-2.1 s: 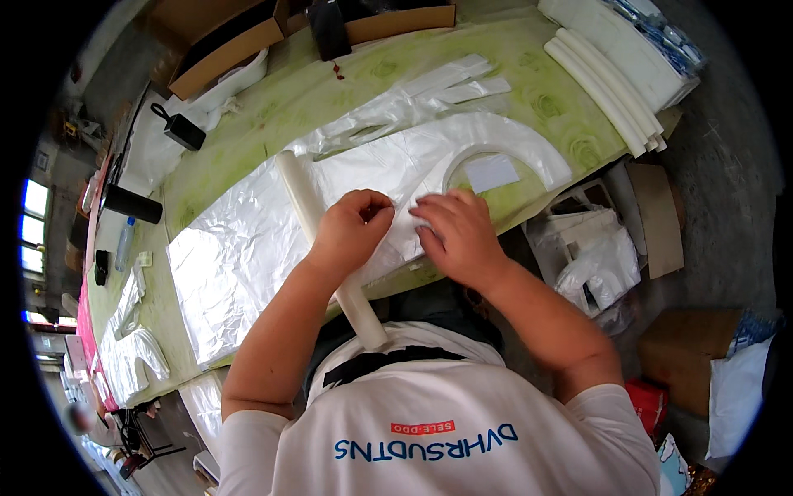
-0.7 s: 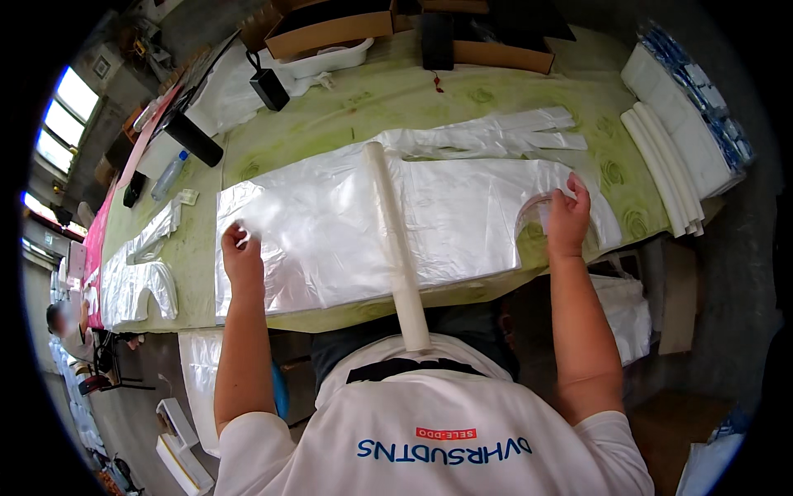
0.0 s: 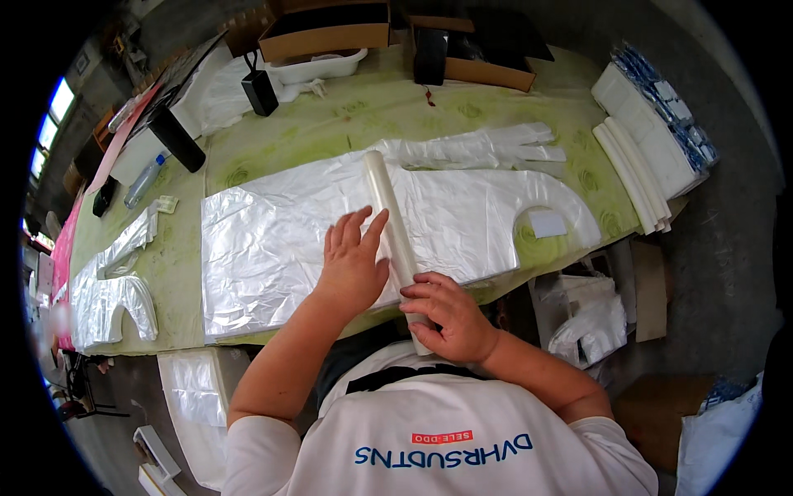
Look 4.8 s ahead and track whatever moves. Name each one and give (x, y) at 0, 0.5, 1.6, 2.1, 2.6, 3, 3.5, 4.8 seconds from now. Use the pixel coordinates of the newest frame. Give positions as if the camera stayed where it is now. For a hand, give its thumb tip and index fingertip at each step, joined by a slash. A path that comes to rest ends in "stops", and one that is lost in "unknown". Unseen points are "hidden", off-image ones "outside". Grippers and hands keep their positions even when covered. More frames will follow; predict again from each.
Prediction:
long off-white rolling tube: (398, 248) (357, 258) (353, 261) (350, 265) (346, 267) (339, 268) (301, 271) (196, 299)
thin translucent white plastic apron: (365, 229) (347, 236) (353, 240) (334, 227) (316, 248) (307, 253) (294, 254) (196, 280)
left hand: (380, 260)/(380, 213) (383, 280)/(377, 232) (368, 283)/(369, 235) (360, 286)/(368, 246) (285, 256)/(281, 239) (291, 280)/(298, 265) (326, 308)/(326, 293) (199, 324)/(180, 299)
right hand: (416, 328)/(407, 308) (415, 277)/(408, 252) (438, 226)/(440, 194) (338, 310)/(320, 293) (380, 313)/(370, 299) (366, 319)/(353, 305) (352, 363)/(335, 358) (378, 353)/(366, 349)

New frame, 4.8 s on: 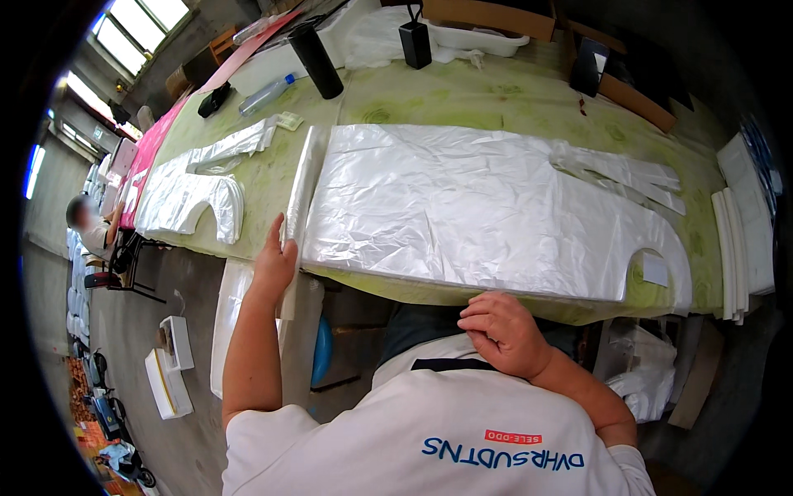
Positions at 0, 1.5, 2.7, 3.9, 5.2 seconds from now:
long off-white rolling tube: (295, 218) (460, 255) (515, 268) (499, 256) (568, 282)
thin translucent white plastic apron: (301, 201) (464, 235) (507, 250) (492, 239) (482, 220)
left hand: (289, 243)/(277, 213) (459, 321)/(436, 267) (475, 186)/(460, 169) (458, 150)/(456, 153) (478, 321)/(505, 266)
right hand: (473, 334)/(465, 326) (465, 301)/(462, 298) (541, 343)/(543, 308) (523, 333)/(531, 302) (607, 365)/(615, 332)

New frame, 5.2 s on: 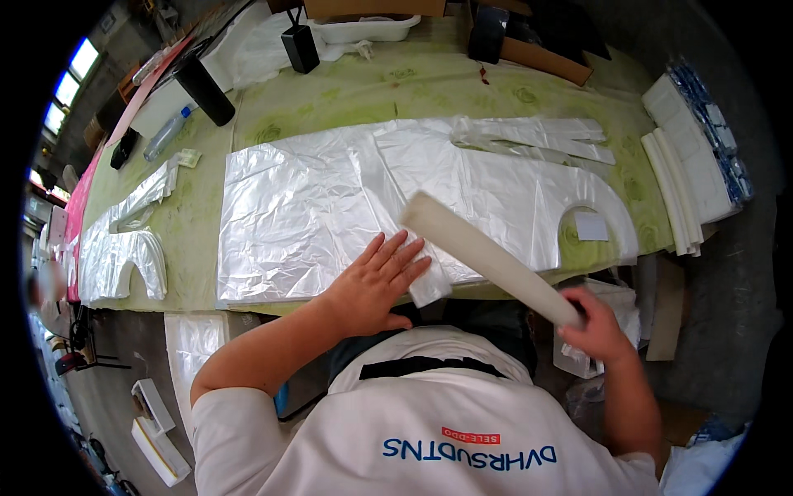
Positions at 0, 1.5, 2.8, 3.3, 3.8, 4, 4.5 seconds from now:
long off-white rolling tube: (496, 260) (461, 170) stops
thin translucent white plastic apron: (390, 217) (403, 228) (416, 252) (414, 235) (414, 227) (414, 227) (406, 322)
left hand: (411, 320)/(424, 259) (390, 271)/(366, 213) (386, 277)/(401, 248) (386, 249)/(374, 223) (421, 284)/(420, 230) (426, 326)/(426, 288) (400, 308)/(412, 299)
right hand: (559, 333)/(561, 298) (426, 240)/(431, 236) (447, 284)/(433, 270) (428, 248)/(440, 249) (431, 249)/(434, 212) (434, 244)/(433, 210) (423, 323)/(420, 291)

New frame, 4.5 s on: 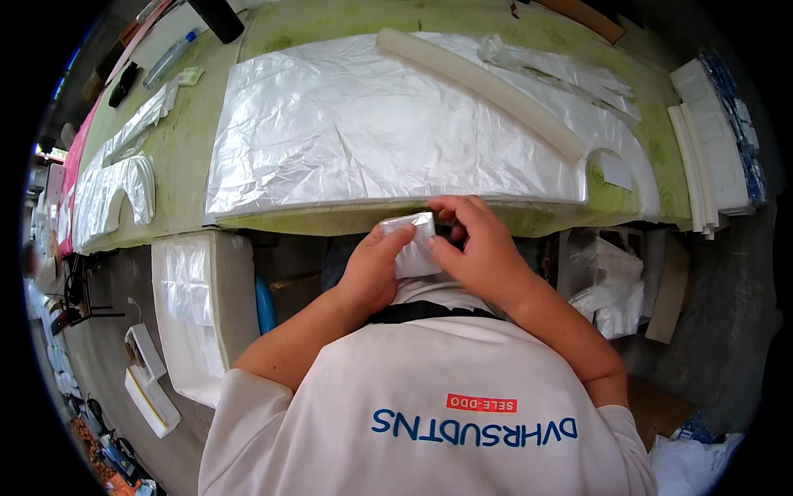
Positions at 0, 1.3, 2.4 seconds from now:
thin translucent white plastic apron: (413, 244) (187, 341) (201, 329)
left hand: (408, 226)/(421, 219) (179, 343)/(179, 336) (191, 342)/(183, 334)
right hand: (434, 243)/(433, 205) (424, 244)/(419, 233) (497, 193)/(494, 179)

